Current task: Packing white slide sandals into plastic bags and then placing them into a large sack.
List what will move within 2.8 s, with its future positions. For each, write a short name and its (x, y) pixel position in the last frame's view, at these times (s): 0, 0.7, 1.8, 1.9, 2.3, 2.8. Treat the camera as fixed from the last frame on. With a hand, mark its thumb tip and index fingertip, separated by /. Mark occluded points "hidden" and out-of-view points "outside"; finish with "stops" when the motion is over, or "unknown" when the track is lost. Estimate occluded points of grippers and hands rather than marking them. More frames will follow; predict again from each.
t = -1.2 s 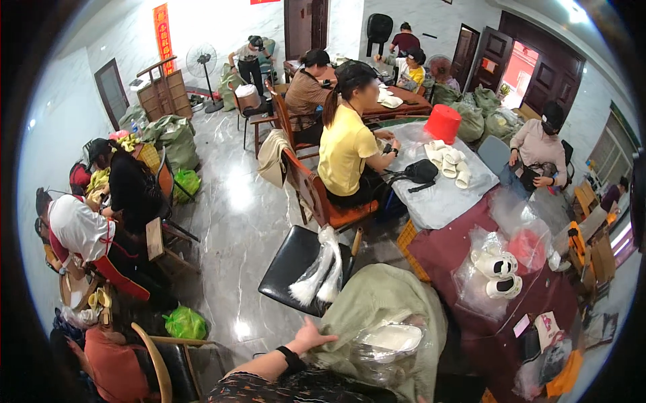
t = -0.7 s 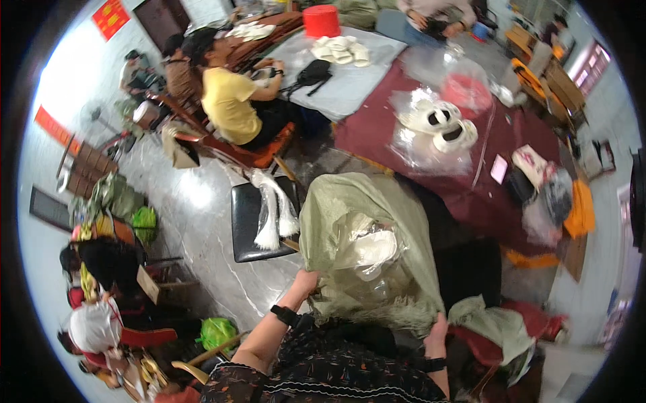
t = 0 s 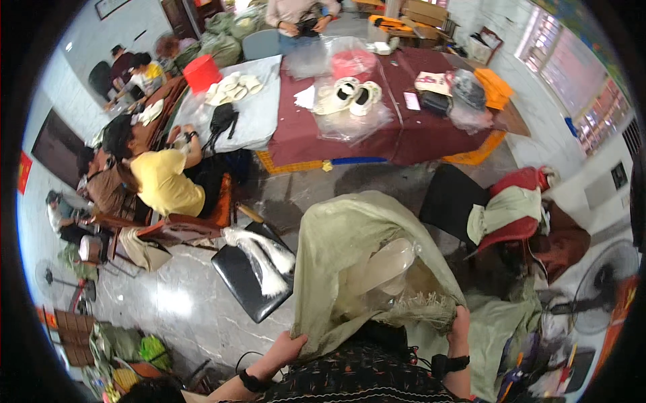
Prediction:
large green woven sack of bagged sandals: (371, 270) (354, 319) (326, 372) (324, 371) (333, 363) (326, 375)
left hand: (307, 336)/(304, 338) (260, 351)/(254, 347) (272, 374)/(267, 368) (273, 374)/(268, 369) (273, 371)/(269, 365) (272, 367)/(267, 361)
right hand: (458, 307)/(453, 302) (397, 388)/(396, 382) outside outside outside outside

